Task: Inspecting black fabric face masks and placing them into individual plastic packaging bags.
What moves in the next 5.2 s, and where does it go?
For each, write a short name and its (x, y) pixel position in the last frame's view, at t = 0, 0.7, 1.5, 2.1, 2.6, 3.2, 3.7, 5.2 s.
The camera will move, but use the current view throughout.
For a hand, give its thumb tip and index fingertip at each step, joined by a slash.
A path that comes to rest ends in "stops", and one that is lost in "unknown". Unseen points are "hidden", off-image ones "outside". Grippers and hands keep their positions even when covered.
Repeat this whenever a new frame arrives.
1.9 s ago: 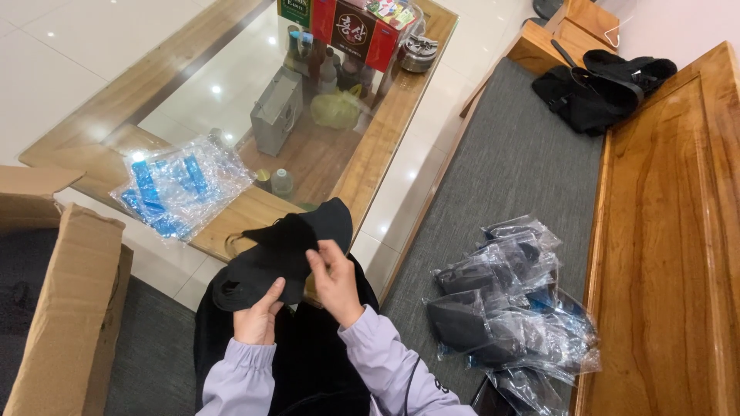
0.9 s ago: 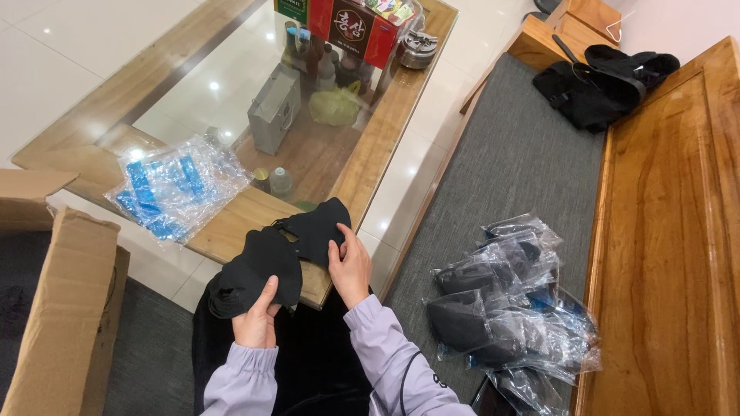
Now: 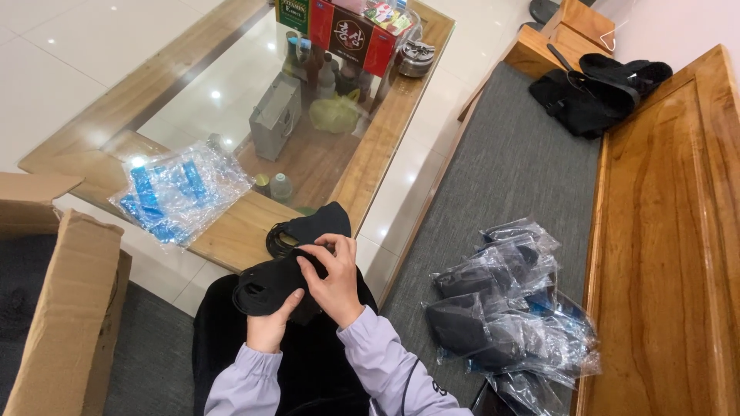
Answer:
stack of black face masks: (273, 287) (253, 286) (251, 278) (252, 274) (248, 274) (260, 276) (275, 284) (236, 281)
black face mask: hidden (271, 262) (315, 236) (316, 235) (316, 236) (316, 235) (317, 226) hidden
left hand: (300, 293)/(283, 272) (290, 290)/(272, 268) (278, 288)/(255, 270) (272, 287)/(251, 263) (266, 285)/(245, 265) (276, 288)/(253, 266) (298, 296)/(277, 267) (260, 281)/(235, 271)
right hand: (300, 257)/(301, 250) (296, 270)/(298, 266) (339, 245)/(345, 233) (335, 248)/(338, 234) (336, 247)/(338, 233) (335, 247)/(338, 234) (308, 257)/(313, 238) (338, 246)/(341, 238)

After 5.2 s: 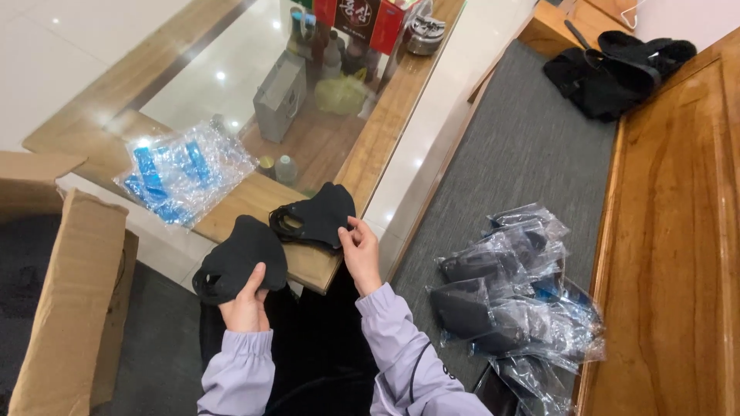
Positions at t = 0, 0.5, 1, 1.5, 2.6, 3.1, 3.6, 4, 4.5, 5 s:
stack of black face masks: (242, 262) (252, 261) (268, 261) (279, 271) (242, 264) (250, 262) (254, 262) (258, 262) (278, 267) (256, 266)
black face mask: hidden hidden hidden (294, 254) (317, 218) (320, 218) stops
left hand: (266, 262)/(240, 253) (274, 263)/(250, 251) (283, 268)/(263, 248) (302, 275)/(287, 254) (264, 269)/(236, 256) (272, 269)/(247, 255) (275, 269)/(252, 254) (278, 267)/(256, 250) (301, 275)/(282, 250) (287, 271)/(267, 249)
right hand: (343, 229)/(346, 220) (341, 235)/(346, 217) (332, 230)/(333, 216) (307, 248)/(312, 242) (337, 227)/(343, 218) (336, 231)/(346, 209) (336, 230)/(338, 212) (330, 229)/(331, 214) (303, 245)/(306, 228) (294, 257)/(295, 249)

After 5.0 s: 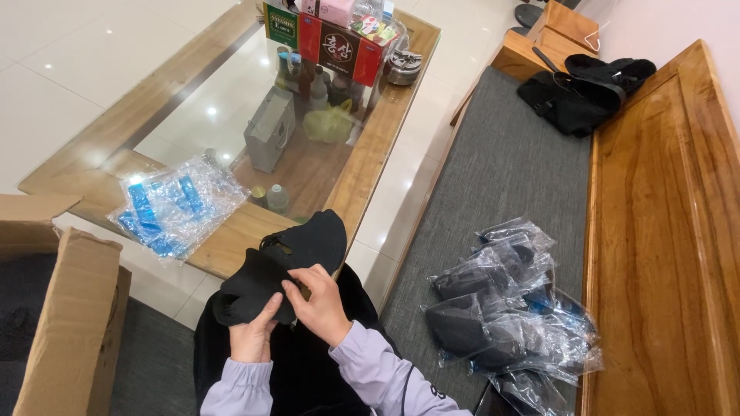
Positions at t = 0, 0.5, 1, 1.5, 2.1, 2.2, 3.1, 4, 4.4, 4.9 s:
stack of black face masks: (249, 295) (234, 293) (238, 291) (242, 291) (267, 293) (273, 293) (262, 295) (241, 290) (247, 289) (274, 294)
black face mask: (262, 276) (304, 245) (307, 243) (309, 244) (315, 231) (315, 231) (315, 231) hidden hidden hidden
black face mask: hidden hidden hidden hidden hidden hidden (278, 265) (306, 246) (308, 244) (310, 236)
left hand: (279, 297)/(259, 276) (258, 298)/(231, 285) (262, 298)/(233, 284) (264, 298)/(237, 284) (289, 299)/(270, 275) (294, 302)/(278, 276) (288, 304)/(272, 282) (262, 296)/(240, 285) (264, 294)/(244, 282) (294, 301)/(278, 279)
right hand: (285, 283)/(287, 275) (325, 250)/(328, 247) (328, 250)/(333, 233) (328, 252)/(332, 235) (299, 261)/(303, 238) (294, 266)/(297, 242) (300, 266)/(301, 264) (325, 249)/(332, 235) (324, 249)/(328, 237) (298, 263)/(300, 246)

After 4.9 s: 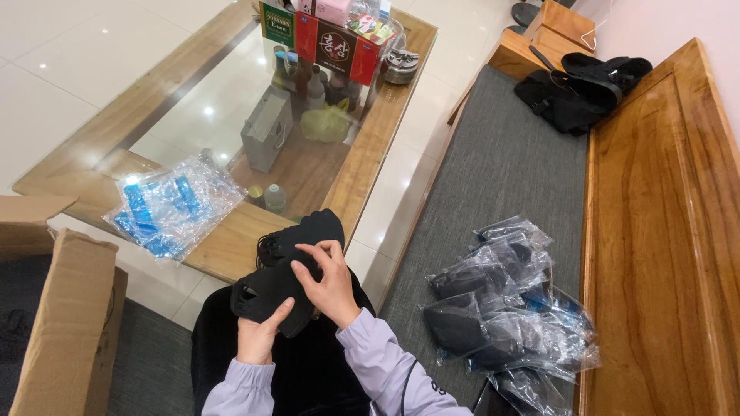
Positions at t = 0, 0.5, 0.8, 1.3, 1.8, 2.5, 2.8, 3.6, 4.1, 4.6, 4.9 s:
stack of black face masks: (272, 295) (260, 298) (243, 298) (235, 294) (234, 292) (242, 291) (244, 290) (270, 296) (245, 297) (240, 302) (230, 294)
black face mask: hidden (273, 280) (256, 277) (291, 245) (304, 244) (306, 245) (305, 244) (310, 236) (310, 236) (310, 236) hidden
black face mask: hidden hidden hidden hidden hidden hidden hidden (282, 279) (255, 280) (267, 272) (299, 248)
left hand: (291, 301)/(276, 280) (285, 300)/(267, 281) (271, 296)/(252, 282) (255, 299)/(234, 290) (254, 297)/(236, 290) (261, 297)/(244, 287) (261, 296)/(248, 288) (289, 301)/(276, 285) (270, 296)/(258, 287) (264, 301)/(242, 286) (249, 300)/(226, 290)
right hand: (295, 263)/(297, 246) (288, 276)/(294, 267) (281, 287)/(283, 278) (317, 250)/(320, 249) (326, 250)/(331, 230) (324, 252)/(323, 236) (324, 251)/(323, 236) (292, 268)/(293, 257) (277, 292)/(280, 280) (299, 265)/(300, 266) (322, 253)/(325, 241)

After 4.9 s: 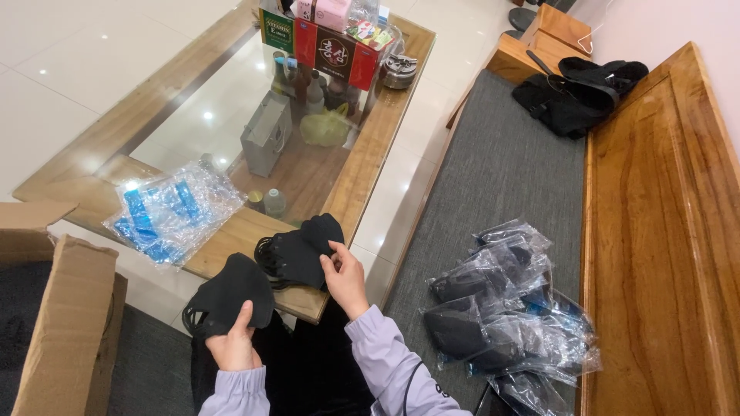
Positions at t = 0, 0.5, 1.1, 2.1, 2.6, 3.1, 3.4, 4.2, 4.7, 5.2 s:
stack of black face masks: (231, 297) (236, 297) (241, 295) (250, 293) (274, 299) (251, 304) (250, 302) (234, 297) (238, 295) (267, 294)
black face mask: hidden hidden hidden hidden (287, 282) (263, 287) (260, 283) (304, 246) (305, 246) (314, 234)
left hand: (250, 303)/(228, 294) (255, 303)/(233, 292) (260, 302)/(242, 293) (266, 300)/(252, 290) (290, 306)/(278, 290) (274, 301)/(262, 292) (279, 306)/(267, 290) (250, 305)/(231, 303) (254, 303)/(238, 297) (278, 299)/(263, 287)
right hand: (323, 256)/(326, 244) (324, 257)/(328, 236) (323, 258)/(322, 240) (321, 255)/(322, 239) (293, 273)/(295, 259) (279, 292)/(285, 285) (285, 288)/(283, 282) (322, 256)/(327, 236) (322, 259)/(324, 239) (310, 257)/(312, 239)

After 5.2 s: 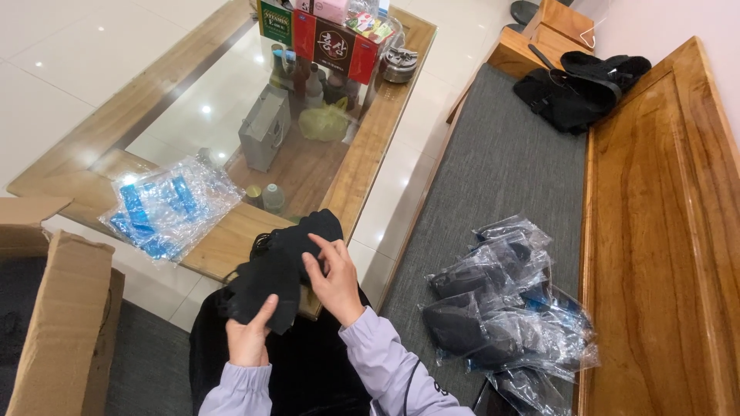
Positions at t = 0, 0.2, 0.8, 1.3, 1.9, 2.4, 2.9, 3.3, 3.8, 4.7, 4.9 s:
stack of black face masks: (264, 291) (274, 295) (252, 300) (247, 301) (234, 295) (239, 295) (247, 292) (275, 293) (265, 300) (236, 290) (228, 293)
black face mask: hidden hidden (263, 275) (277, 258) (297, 248) (300, 247) (304, 245) (311, 231) (311, 231) (311, 231) hidden
black face mask: hidden hidden hidden hidden hidden hidden hidden hidden (277, 281) (286, 251) (296, 251)
left hand: (275, 297)/(261, 285) (289, 302)/(277, 284) (272, 298)/(258, 286) (267, 301)/(252, 287) (250, 301)/(231, 291) (256, 301)/(239, 290) (260, 298)/(244, 286) (287, 301)/(276, 286) (284, 301)/(273, 288) (254, 301)/(247, 304) (246, 302)/(232, 293)
right hand: (307, 255)/(309, 236) (297, 264)/(298, 243) (282, 286)/(287, 271) (304, 261)/(307, 265) (322, 252)/(326, 246) (322, 255)/(331, 236) (322, 254)/(324, 238) (303, 258)/(305, 241) (289, 275)/(289, 266) (310, 251)/(313, 253) (321, 250)/(324, 245)

